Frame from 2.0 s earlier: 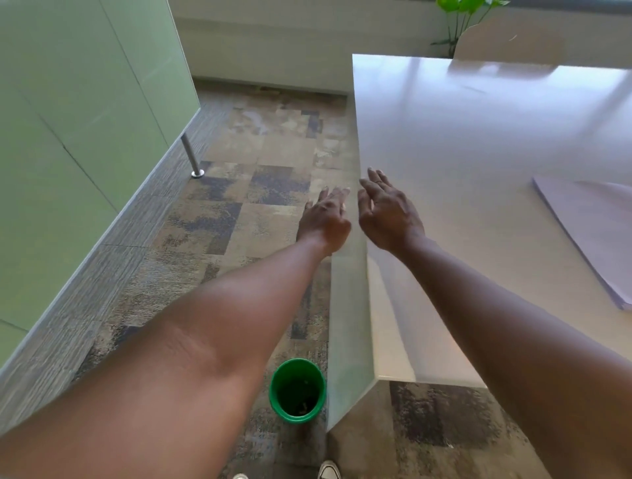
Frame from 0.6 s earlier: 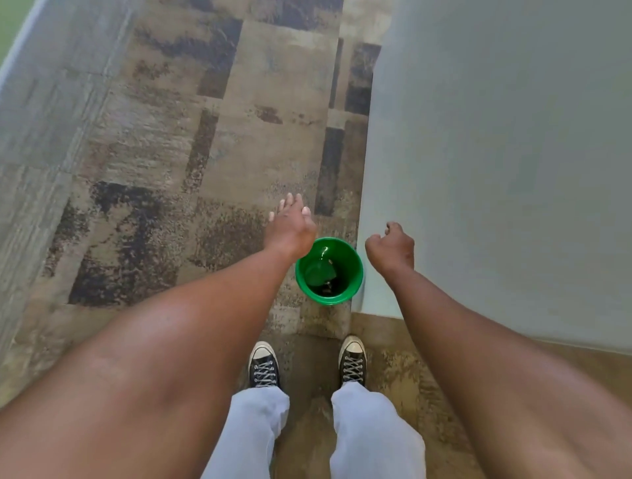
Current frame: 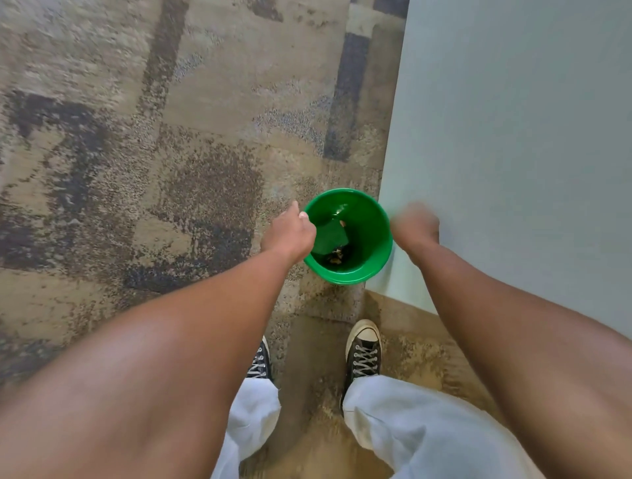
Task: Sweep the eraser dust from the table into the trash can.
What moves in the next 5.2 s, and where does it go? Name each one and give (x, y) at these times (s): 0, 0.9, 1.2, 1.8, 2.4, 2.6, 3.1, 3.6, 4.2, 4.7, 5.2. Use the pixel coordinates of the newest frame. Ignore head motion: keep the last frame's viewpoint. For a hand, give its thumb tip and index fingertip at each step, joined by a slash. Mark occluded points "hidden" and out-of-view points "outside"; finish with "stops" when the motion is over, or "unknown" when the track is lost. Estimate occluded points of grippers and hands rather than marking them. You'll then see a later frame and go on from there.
green plastic trash can: (345, 236) (337, 226) (325, 201) outside hidden hidden hidden hidden hidden hidden hidden
left hand: (301, 212)/(293, 199) (294, 236)/(296, 229) (261, 206)/(256, 200) unknown
right hand: (399, 221)/(412, 203) (385, 215)/(388, 201) (395, 174)/(392, 159) unknown

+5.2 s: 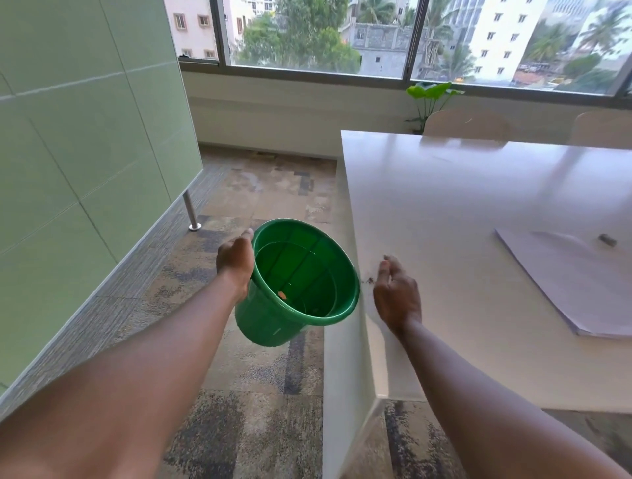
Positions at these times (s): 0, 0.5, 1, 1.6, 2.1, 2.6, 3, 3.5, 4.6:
green plastic trash can: (295, 282) (293, 283) (292, 282) (296, 281) (297, 281) (296, 280) (298, 282) (293, 287) (261, 335)
left hand: (248, 231)/(260, 243) (246, 232)/(259, 247) (247, 233)/(260, 246) (248, 232)/(262, 242) (247, 233)/(262, 244) (248, 230)/(262, 241) (247, 234)/(260, 247) (244, 244)/(256, 255) (208, 307)/(218, 315)
right hand: (384, 264)/(382, 256) (331, 252)/(325, 242) (325, 242)/(318, 241) (370, 263)/(373, 264) (405, 254)/(399, 261) (351, 233)/(339, 237) (378, 253)/(383, 259) (313, 249)/(311, 233) (304, 312)/(300, 297)

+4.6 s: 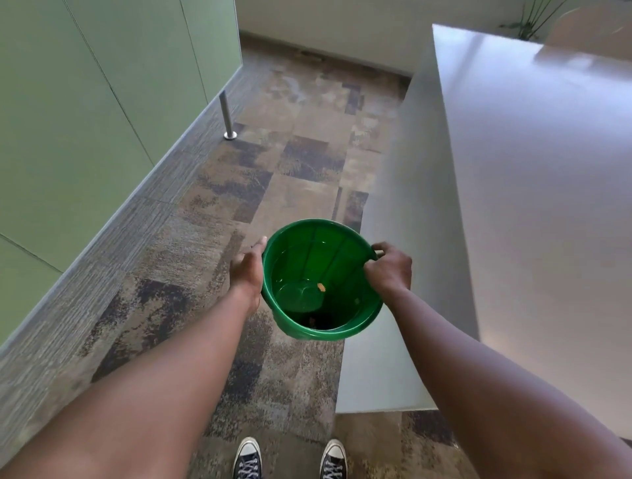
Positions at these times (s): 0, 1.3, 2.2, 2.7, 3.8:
green plastic trash can: (321, 281) (307, 328) (310, 353) (314, 360) (311, 362)
left hand: (263, 239)/(274, 250) (271, 311)/(272, 312) (283, 341)/(283, 342) (289, 351)/(290, 350) (294, 355)/(289, 348)
right hand: (374, 263)/(370, 244) (345, 325)/(345, 312) (339, 351)/(340, 343) (338, 358)/(341, 352) (326, 358)/(334, 349)

